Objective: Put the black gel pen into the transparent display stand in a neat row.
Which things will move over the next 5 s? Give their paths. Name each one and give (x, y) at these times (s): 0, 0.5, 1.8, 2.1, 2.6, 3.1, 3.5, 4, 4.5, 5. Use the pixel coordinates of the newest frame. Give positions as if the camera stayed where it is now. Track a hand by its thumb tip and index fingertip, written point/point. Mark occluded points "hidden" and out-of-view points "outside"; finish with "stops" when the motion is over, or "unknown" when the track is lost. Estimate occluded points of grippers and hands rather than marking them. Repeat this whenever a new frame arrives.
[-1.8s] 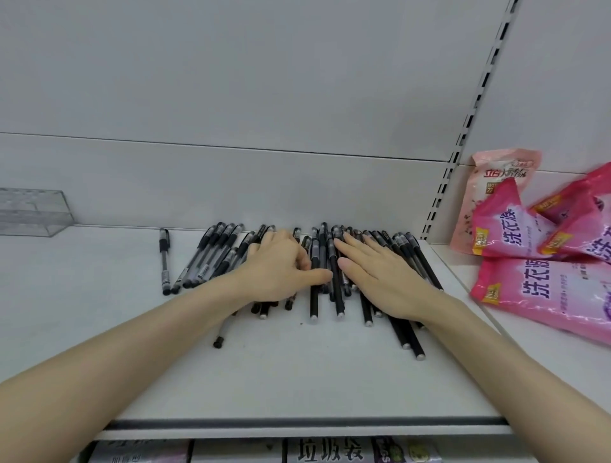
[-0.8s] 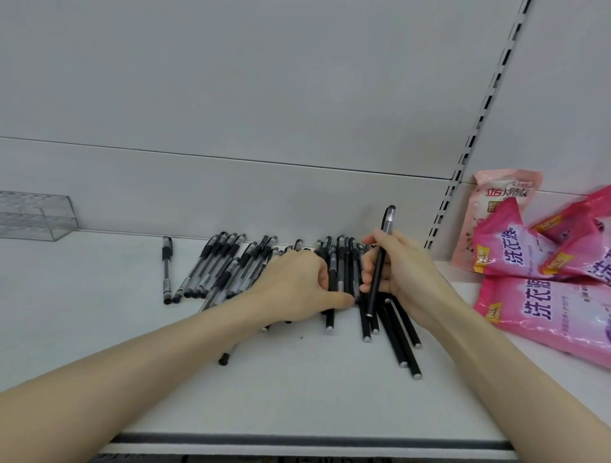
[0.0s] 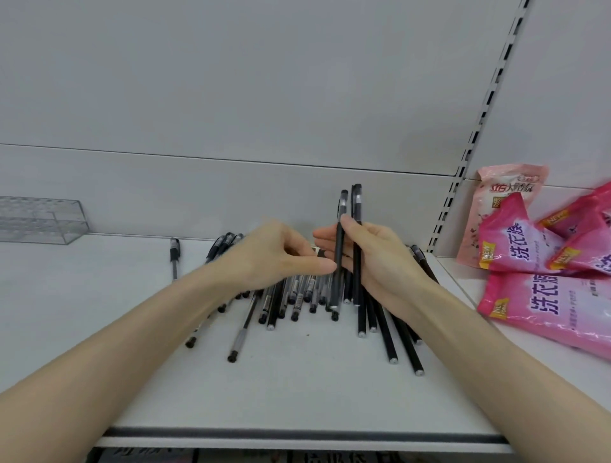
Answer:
bunch of black gel pens: (355, 245) (350, 261) (406, 254) (405, 258) (398, 263) (398, 264) (400, 257) (418, 256) (407, 262) (404, 253)
left hand: (335, 261)/(312, 275) (297, 281)/(304, 242) (340, 274)/(349, 266) (361, 266)/(357, 252) (357, 265)/(334, 257) (350, 261)/(330, 270) (387, 259)/(357, 276) (371, 278)/(341, 289) (359, 273)/(342, 288) (394, 281)/(366, 299)
right hand: (341, 215)/(319, 233) (327, 237)/(316, 246) (381, 222)/(371, 233) (381, 226)/(373, 238) (367, 235)/(368, 247) (366, 239)/(362, 252) (376, 225)/(359, 238) (399, 219)/(391, 230) (375, 235)/(383, 249) (386, 223)/(374, 221)

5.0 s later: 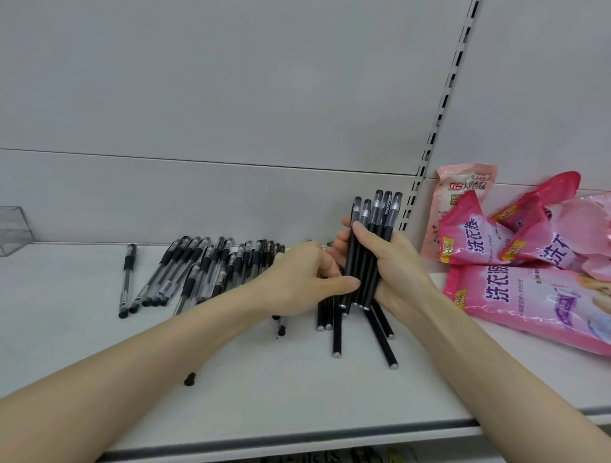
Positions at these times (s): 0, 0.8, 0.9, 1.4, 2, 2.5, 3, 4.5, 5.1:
bunch of black gel pens: (369, 251) (410, 263) (405, 264) (385, 265) (399, 261) (396, 262) (394, 266) (384, 268) (366, 272)
left hand: (361, 278)/(335, 298) (353, 289)/(362, 261) (350, 294)/(360, 270) (325, 303)/(335, 278) (339, 368)/(361, 290) (343, 320)/(353, 299) (338, 279)/(327, 257) (344, 198)/(338, 219) (373, 205)/(377, 197)
right hand: (352, 222)/(340, 221) (372, 242)/(383, 265) (369, 244)/(377, 271) (347, 242)/(369, 273) (363, 236)/(386, 262) (361, 238)/(384, 262) (357, 242)/(381, 266) (342, 243)/(341, 264) (322, 280)/(336, 278)

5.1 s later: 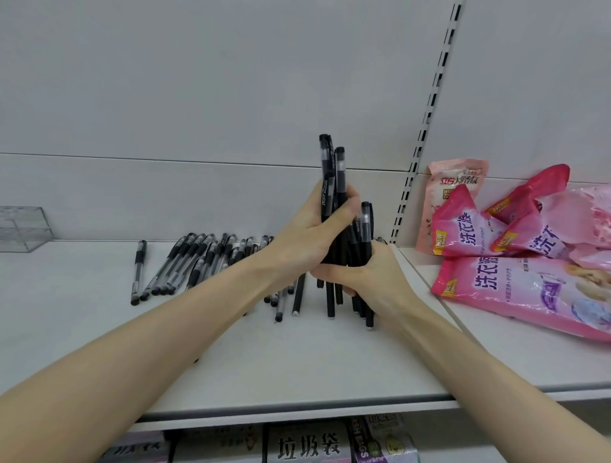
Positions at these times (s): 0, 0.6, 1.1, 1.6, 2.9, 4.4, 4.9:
bunch of black gel pens: (355, 260) (347, 251) (349, 247) (343, 242) (363, 251) (435, 255) (394, 242)
black gel pen: (300, 289) (300, 289) (300, 289) (300, 289) (300, 251) hidden hidden
left hand: (360, 197)/(364, 190) (372, 228)/(361, 168) (371, 152)/(352, 91) (377, 223)/(376, 189) (317, 229)/(314, 193) (402, 262)/(397, 268) (337, 273)/(354, 265)
right hand: (315, 268)/(327, 265) (311, 257)/(325, 260) (315, 249)/(328, 252) (311, 256)/(318, 250) (322, 250)/(324, 251) (399, 258)/(408, 259) (361, 246)/(372, 245)

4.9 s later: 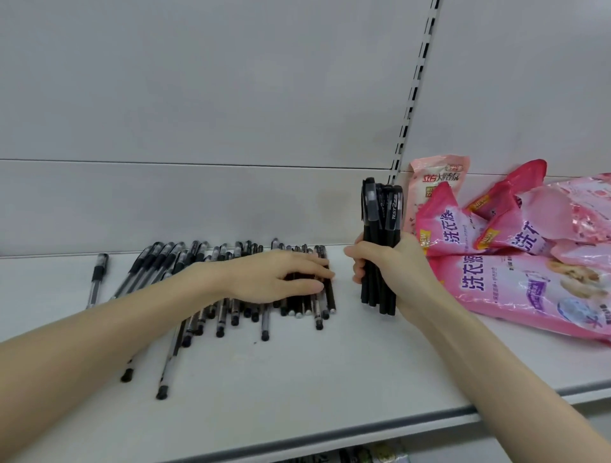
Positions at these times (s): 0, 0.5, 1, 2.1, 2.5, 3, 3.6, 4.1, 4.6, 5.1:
bunch of black gel pens: (381, 246) (391, 252) (369, 251) (363, 254) (359, 257) (362, 258) (358, 257) (351, 259) (306, 273) (291, 293)
black gel pen: (327, 282) (336, 280) (339, 260) hidden hidden hidden hidden hidden hidden hidden
black gel pen: (306, 286) (306, 286) (306, 286) (312, 265) hidden hidden hidden hidden hidden hidden
black gel pen: (298, 288) (298, 288) (298, 288) (298, 288) (298, 288) (304, 273) hidden hidden hidden hidden
black gel pen: (290, 288) (290, 288) (290, 288) (290, 288) (290, 288) (290, 288) (290, 288) (310, 257) hidden hidden
left hand: (321, 281)/(338, 271) (351, 278)/(344, 245) (338, 220)/(340, 190) (314, 231)/(317, 210) (313, 259)/(318, 226) (312, 245)/(319, 209) (299, 278)/(304, 243) (316, 216)/(320, 184) (328, 238)/(338, 183) (327, 278)/(332, 225)
right hand: (346, 251)/(358, 251) (355, 254)/(365, 254) (330, 252)/(343, 250) (325, 251)/(324, 249) (327, 263)/(330, 257) (324, 254)/(326, 253) (323, 261)/(324, 250) (315, 263)/(307, 245) (268, 299)/(269, 289) (250, 324)/(256, 311)

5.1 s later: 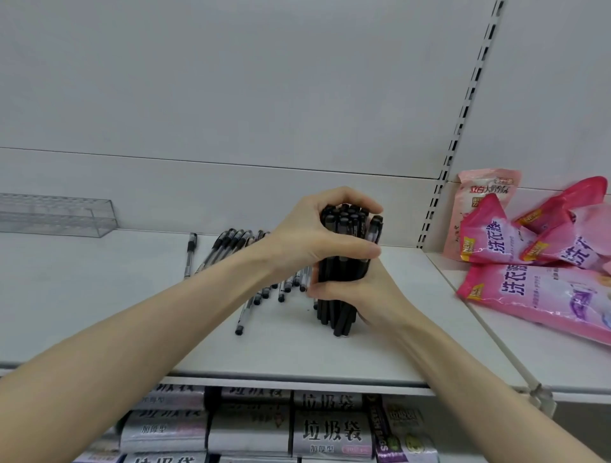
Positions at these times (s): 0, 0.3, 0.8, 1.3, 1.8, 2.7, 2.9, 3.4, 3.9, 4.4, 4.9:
bunch of black gel pens: (344, 265) (345, 267) (351, 256) (356, 253) (353, 255) outside outside outside outside outside outside
left hand: (374, 254)/(381, 213) (374, 253)/(381, 210) (297, 276)/(288, 255) (291, 266)/(286, 244) (288, 190)/(301, 202) outside outside outside outside outside outside
right hand: (308, 289)/(315, 277) (313, 292)/(317, 285) (322, 277)/(328, 276) (331, 274)/(334, 269) (323, 276)/(328, 270) outside outside outside outside outside outside

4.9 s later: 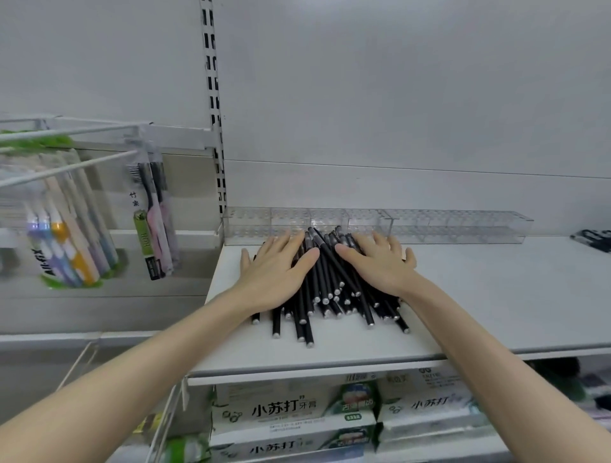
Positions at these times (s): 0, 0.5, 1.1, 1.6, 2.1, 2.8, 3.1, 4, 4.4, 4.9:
bunch of black gel pens: (329, 275) (333, 278) (337, 277) (351, 283) (354, 286) (351, 287) (351, 287) hidden hidden hidden
left hand: (316, 248)/(305, 227) (320, 251)/(312, 228) (326, 257)/(327, 233) (383, 362)/(379, 272) (369, 324)/(371, 276) (422, 254)/(401, 223) (608, 237)/(550, 196) outside outside outside
right hand: (335, 245)/(346, 231) (338, 245)/(355, 252) (345, 244)/(349, 236) (371, 243)/(367, 263) (371, 252)/(356, 269) (435, 223)/(430, 212) outside outside outside outside

